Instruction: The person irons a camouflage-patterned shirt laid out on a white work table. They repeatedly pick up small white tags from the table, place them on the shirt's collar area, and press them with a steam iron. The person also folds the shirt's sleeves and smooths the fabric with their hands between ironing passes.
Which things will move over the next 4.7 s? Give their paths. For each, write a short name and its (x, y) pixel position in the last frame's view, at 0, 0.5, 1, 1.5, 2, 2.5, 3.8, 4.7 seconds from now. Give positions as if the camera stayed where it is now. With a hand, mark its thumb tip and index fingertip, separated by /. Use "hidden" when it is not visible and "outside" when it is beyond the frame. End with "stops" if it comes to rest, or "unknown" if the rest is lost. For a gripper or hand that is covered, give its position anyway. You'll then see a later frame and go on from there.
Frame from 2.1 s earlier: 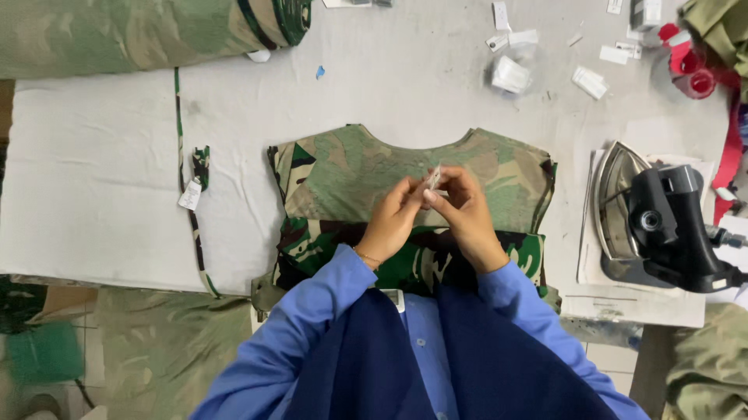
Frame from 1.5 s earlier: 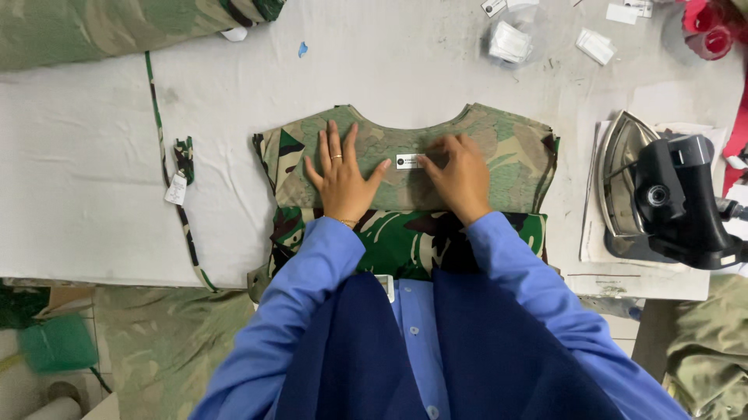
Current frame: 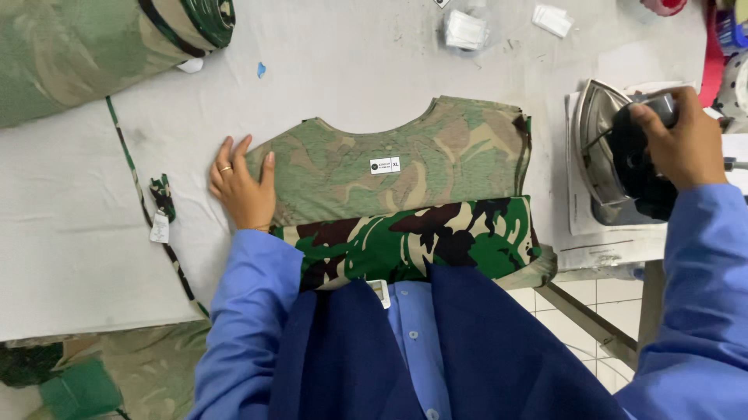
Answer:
black steam iron: (637, 152) (371, 166) (616, 149) (637, 151) stops
camouflage shirt panel: (403, 241) (403, 241) (403, 241) (394, 248) (397, 240) (389, 175) (380, 175) (380, 175)
left hand: (271, 156)/(251, 140) (235, 160)/(222, 151) (239, 161)/(225, 152) (370, 232)/(362, 216) (380, 242)/(379, 239) (281, 154)/(276, 153) (320, 165)/(285, 135) (322, 165)/(286, 135)
right hand: (638, 108)/(660, 101) (326, 201)/(329, 161) (595, 107)/(621, 90) (399, 266)/(402, 254) (431, 242)/(419, 236) (488, 122)/(497, 115) (454, 43)/(460, 15) (463, 44)/(465, 30)

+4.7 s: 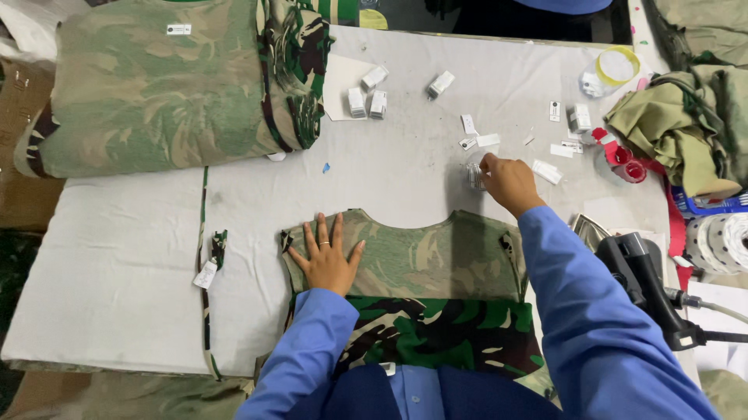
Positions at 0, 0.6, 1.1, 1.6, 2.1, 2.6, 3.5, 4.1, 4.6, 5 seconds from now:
black steam iron: (631, 274) (631, 274) (631, 274) (631, 274) (631, 274) (631, 274) (631, 274) (612, 271) (400, 255) (611, 277)
small white tag: hidden hidden (507, 162) (414, 254) stops
left hand: (361, 245)/(339, 216) (364, 246)/(342, 217) (364, 246)/(342, 217) (374, 257)/(344, 227) (399, 258)/(360, 216) (400, 260)/(361, 218) (399, 261)/(363, 221) (313, 226)/(305, 220) (285, 228)/(284, 219) (290, 226)/(289, 218)
right hand: (486, 178)/(488, 169) (501, 174)/(496, 161) (506, 175)/(506, 147) (422, 258)/(441, 240) (418, 259)/(442, 240) (421, 261)/(444, 242) (420, 261)/(445, 246) (599, 236)/(627, 231) (364, 275)/(367, 241) (598, 234)/(623, 234)

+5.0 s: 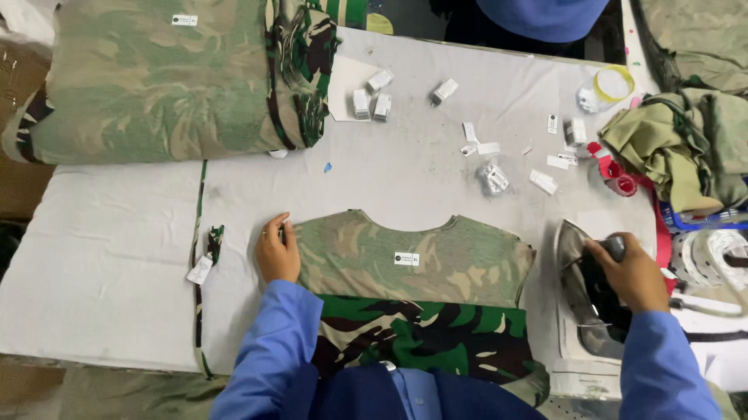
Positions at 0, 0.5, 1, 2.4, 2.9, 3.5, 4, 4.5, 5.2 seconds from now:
black steam iron: (598, 286) (617, 291) stops
camouflage shirt panel: (409, 335) (407, 331) (406, 335) (415, 296) (413, 265) (412, 261) stops
left hand: (288, 223)/(287, 216) (397, 311)/(388, 298) (406, 352)/(402, 341) (353, 292)/(349, 282) (346, 240)/(334, 239) (351, 237)/(335, 232) (333, 218)/(325, 219) (404, 265)/(391, 232) (354, 240)/(329, 211)
right hand: (589, 244)/(611, 244) (407, 364)/(412, 350) (420, 348)/(419, 351) (486, 314)/(492, 299) (473, 242)/(486, 239) (473, 236)/(483, 234) (477, 227)/(481, 226) (487, 185)/(494, 178) (497, 179)/(501, 160)

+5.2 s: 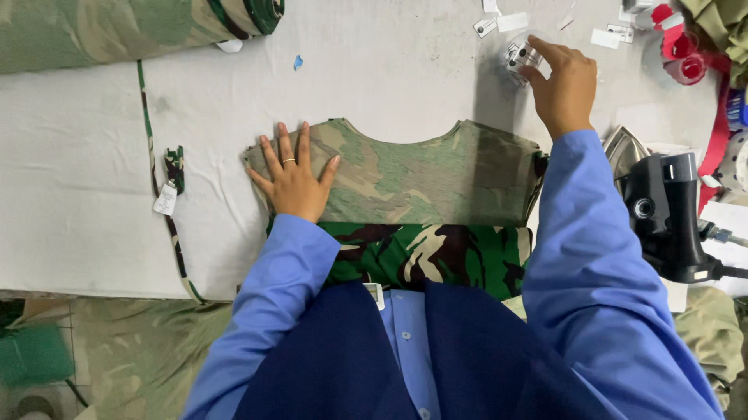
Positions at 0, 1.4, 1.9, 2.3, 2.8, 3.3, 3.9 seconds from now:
black steam iron: (650, 207) (650, 207) (650, 207) (650, 207) (648, 205) (457, 176) (627, 207)
small white tag: (528, 54) (402, 171) stops
left hand: (338, 159)/(305, 125) (388, 177)/(339, 130) (386, 181)/(340, 131) (387, 181)/(341, 131) (325, 154)/(293, 122) (290, 134)/(290, 133) (290, 137)/(290, 136)
right hand: (522, 69)/(530, 41) (411, 174)/(453, 138) (411, 176)/(453, 142) (410, 178)/(451, 143) (656, 157)/(698, 153) (406, 199)/(414, 165) (633, 156)/(659, 156)

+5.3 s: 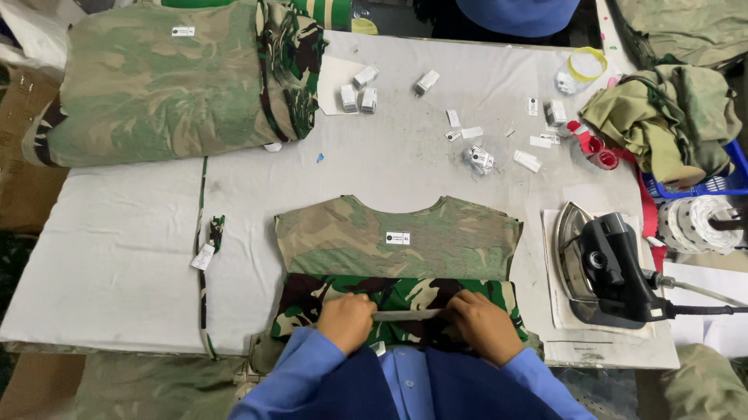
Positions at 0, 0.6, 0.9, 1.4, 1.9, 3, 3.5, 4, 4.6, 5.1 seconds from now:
black steam iron: (602, 266) (602, 266) (602, 266) (602, 266) (602, 266) (602, 266) (602, 266) (556, 242) (480, 234) (600, 258)
small white tag: hidden hidden hidden hidden (478, 158) (399, 240) stops
camouflage shirt panel: (403, 313) (402, 251) stops
left hand: (366, 316)/(365, 320) (333, 229)/(322, 225) (338, 217)/(329, 212) (370, 244)/(372, 216) (359, 238)/(342, 208) (389, 242)/(350, 204) (386, 238)/(353, 205) (318, 211)/(313, 209) (316, 211)/(309, 212) (331, 221)/(312, 207)
right hand: (443, 315)/(452, 314) (476, 235)/(483, 231) (470, 216)/(472, 214) (443, 241)/(446, 226) (485, 166)/(485, 161) (406, 244)/(431, 231) (430, 231)/(449, 220) (539, 221)/(562, 218) (458, 218)/(478, 208) (573, 225)/(622, 198)

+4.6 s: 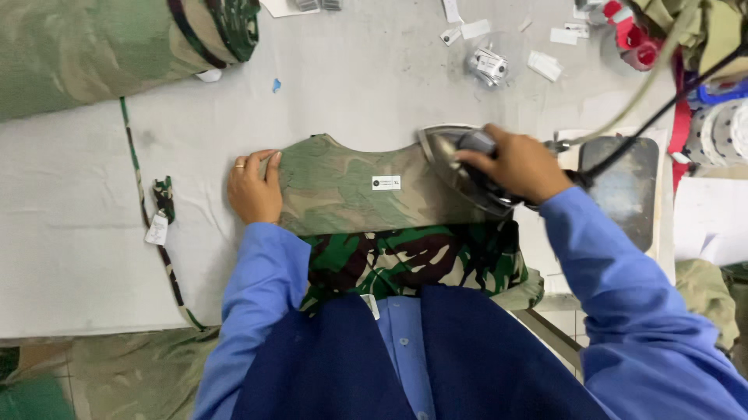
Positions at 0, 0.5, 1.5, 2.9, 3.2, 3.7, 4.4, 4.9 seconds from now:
black steam iron: (482, 173) (617, 189) stops
small white tag: hidden hidden hidden hidden hidden (485, 56) (428, 146) (411, 180)
camouflage shirt panel: (400, 260) (400, 260) (397, 256) (395, 192) (390, 200) (382, 190) stops
left hand: (279, 155)/(271, 157) (300, 168)/(273, 153) (330, 276)/(329, 265) (369, 199)/(362, 166) (313, 170)/(248, 144) (315, 164)/(283, 138) (386, 188)/(379, 170) (394, 186)/(396, 172)
right hand: (457, 160)/(481, 141) (593, 153)/(662, 119) (470, 255)/(472, 243) (434, 193)/(448, 159) (454, 170)/(488, 130) (494, 60)/(488, 54) (416, 148)/(419, 136) (403, 180)/(412, 158)

